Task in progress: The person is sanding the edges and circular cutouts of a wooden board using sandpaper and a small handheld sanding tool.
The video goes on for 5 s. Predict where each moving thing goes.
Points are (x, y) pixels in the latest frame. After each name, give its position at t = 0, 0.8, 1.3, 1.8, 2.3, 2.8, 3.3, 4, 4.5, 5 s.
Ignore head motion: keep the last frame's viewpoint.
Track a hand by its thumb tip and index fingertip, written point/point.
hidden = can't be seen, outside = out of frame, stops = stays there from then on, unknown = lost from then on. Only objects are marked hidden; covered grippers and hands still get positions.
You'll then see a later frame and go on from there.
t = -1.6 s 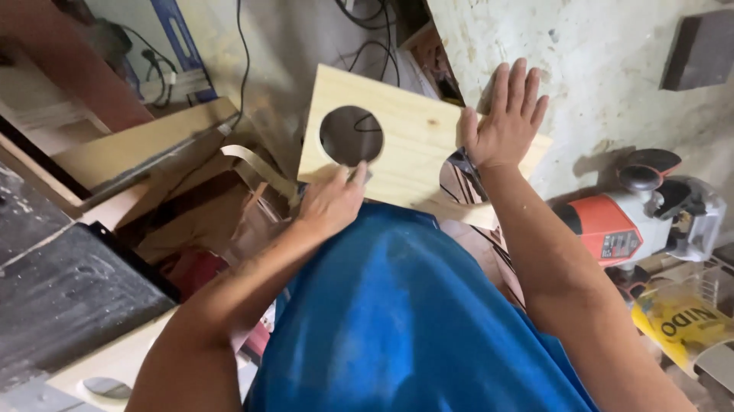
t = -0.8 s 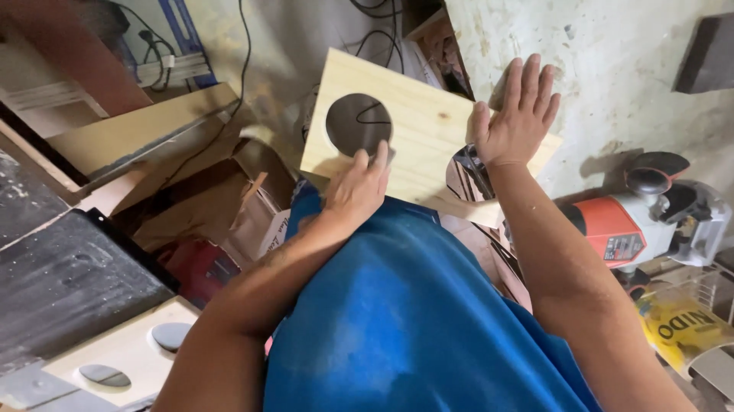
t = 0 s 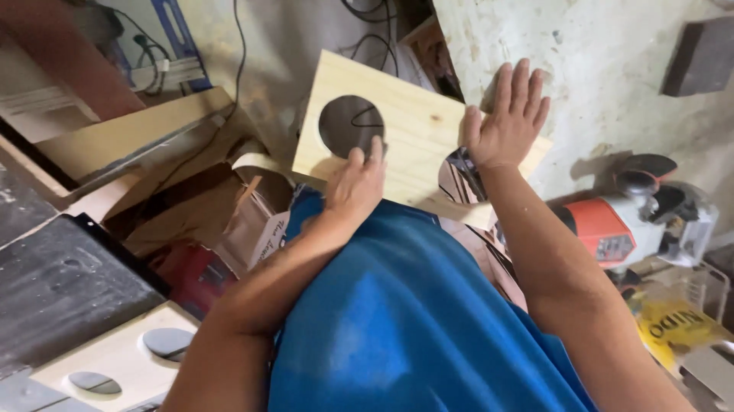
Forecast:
long sandpaper strip: (292, 173) (279, 166) (288, 172) (287, 180) (234, 165) (279, 178) (279, 160) (313, 180) (320, 183) (298, 170)
left hand: (382, 166)/(374, 139) (380, 165)/(376, 135) (380, 166)/(376, 136) (381, 163)/(374, 134) (313, 154)/(311, 121) (370, 173)/(370, 148) (374, 171)/(368, 150) (398, 146)/(383, 128) (394, 143)/(376, 126) (389, 155)/(377, 134)
right hand: (471, 107)/(507, 67) (471, 105)/(506, 66) (471, 107)/(507, 67) (470, 105)/(506, 66) (343, 227)/(335, 215) (465, 112)/(505, 70) stops

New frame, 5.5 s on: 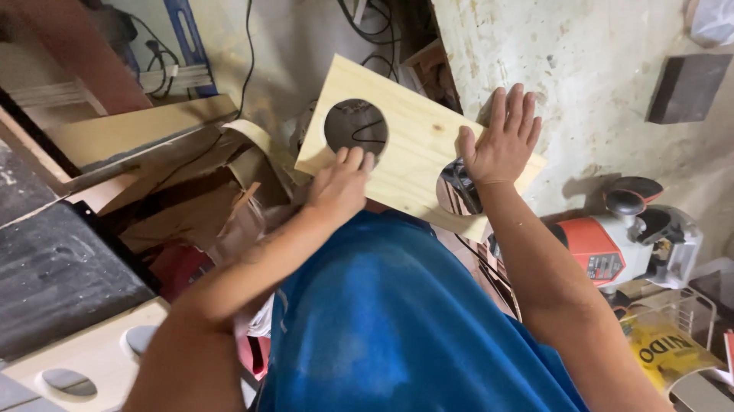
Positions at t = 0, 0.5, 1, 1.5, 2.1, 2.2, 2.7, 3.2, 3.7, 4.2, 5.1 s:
long sandpaper strip: (279, 160) (264, 159) (281, 170) (261, 203) (323, 190) (315, 189) (266, 186) (282, 226) (275, 217) (294, 193) (217, 177)
left hand: (364, 181)/(366, 159) (349, 188)/(356, 172) (359, 184)/(365, 166) (345, 188)/(349, 177) (404, 159)/(409, 142) (410, 143)/(410, 124) (315, 155)/(305, 130) (360, 186)/(370, 163) (368, 176)/(371, 162) (382, 163)/(378, 146) (317, 167)/(337, 146)
right hand: (460, 128)/(499, 91) (460, 129)/(500, 91) (461, 129)/(500, 91) (460, 128)/(499, 91) (459, 130)/(500, 92) (459, 131)/(501, 93) (335, 243)/(326, 192) (449, 119)/(490, 74) stops

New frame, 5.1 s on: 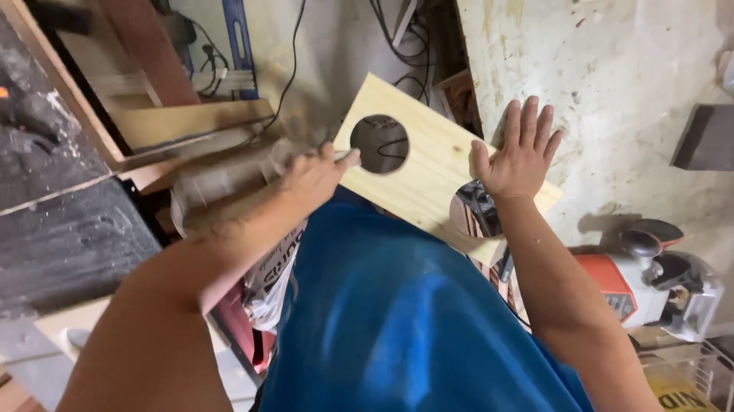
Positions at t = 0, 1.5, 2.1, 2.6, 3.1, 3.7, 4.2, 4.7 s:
long sandpaper strip: (247, 174) (320, 201) (327, 198) (326, 200) (334, 192) (357, 58) (369, 52) (196, 91)
left hand: (339, 174)/(359, 156) (392, 196)/(389, 169) (399, 183)/(395, 163) (402, 190)/(395, 166) (409, 176)/(400, 153) (375, 130)/(372, 127) (385, 118)/(374, 123) (310, 122)/(310, 101)
right hand: (472, 142)/(515, 101) (469, 144)/(511, 102) (470, 142)/(513, 102) (470, 142)/(513, 101) (474, 141)/(513, 101) (472, 142)/(513, 102) (472, 143)/(513, 102) (413, 166)/(441, 126)

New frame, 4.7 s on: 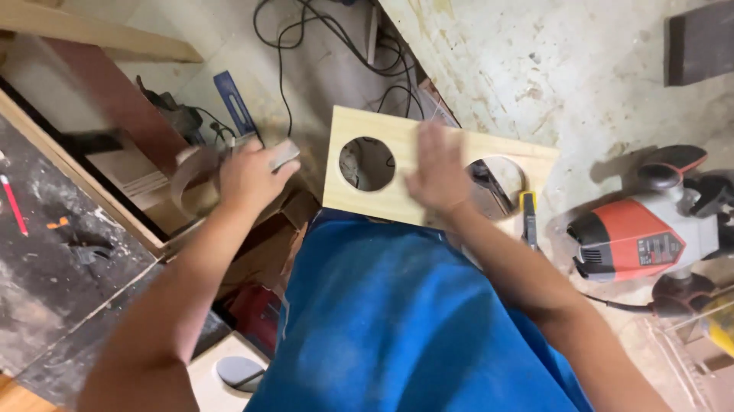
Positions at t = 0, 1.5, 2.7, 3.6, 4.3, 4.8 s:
long sandpaper strip: (201, 172) hidden (586, 122) stops
black and yellow clamp: (529, 217) (529, 217) (479, 237) (469, 240) (490, 241) (508, 239)
right hand: (403, 174)/(415, 131) (500, 257)/(495, 251) (463, 209)/(466, 201) (449, 218)/(460, 211) (451, 213)/(468, 206) (474, 228)/(496, 224)

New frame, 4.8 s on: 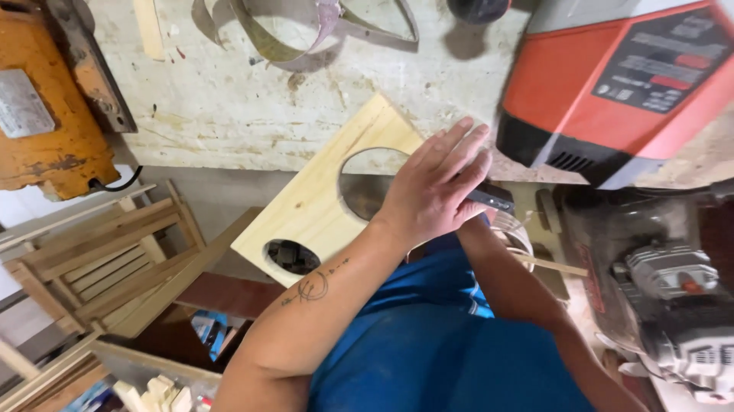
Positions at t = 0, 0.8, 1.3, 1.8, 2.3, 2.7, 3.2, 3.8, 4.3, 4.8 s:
wooden board with two round holes: (335, 204) (339, 220) (345, 201) (304, 187) (224, 255) (239, 241) (295, 201) (334, 181) (333, 174) (334, 173)
black and yellow clamp: (490, 197) (455, 191) (453, 191) (476, 180) (466, 229) (443, 282) (448, 344) (433, 290) (378, 267) (370, 237)
left hand: (502, 202)/(494, 157) (463, 259)/(424, 212) (398, 235)/(398, 229) (356, 235)/(355, 237) (172, 346)/(150, 325) (190, 349)/(167, 331) (235, 282)/(220, 255) (246, 227)/(250, 209) (244, 212)/(256, 195) (246, 200)/(254, 184)
right hand: (466, 198)/(491, 168) (456, 213)/(468, 202) (450, 207)/(468, 192) (480, 193)/(483, 160) (483, 232)/(497, 231) (468, 284)/(467, 292) (468, 338)/(477, 333) (449, 294)/(457, 277) (387, 266)/(416, 264) (377, 242)/(404, 232)

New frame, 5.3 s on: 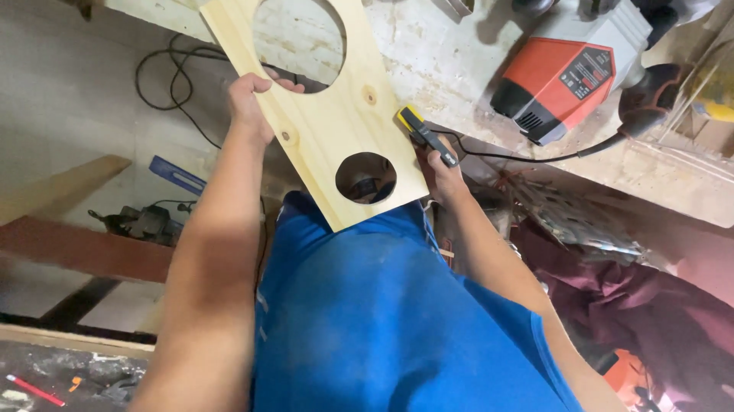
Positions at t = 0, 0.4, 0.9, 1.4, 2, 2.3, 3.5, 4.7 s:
wooden board with two round holes: (327, 105) (326, 104) (322, 99) (327, 93) (328, 96) (360, 85) (362, 88) (353, 117)
black and yellow clamp: (425, 135) (422, 133) (414, 137) (416, 130) (390, 124) (400, 128) (416, 139) (372, 173)
left hand: (268, 88)/(274, 82) (271, 85)/(274, 83) (271, 47)/(265, 63) (283, 42)/(267, 58) (291, 61)/(261, 68) (407, 131)/(411, 108) (398, 127)/(412, 99) (404, 152)/(406, 125)
right hand: (429, 153)/(424, 143) (421, 144)/(426, 143) (421, 132)/(410, 135) (425, 121)/(416, 146) (406, 113)/(400, 127) (405, 112)/(402, 121) (432, 113)/(439, 117) (366, 172)/(375, 160)

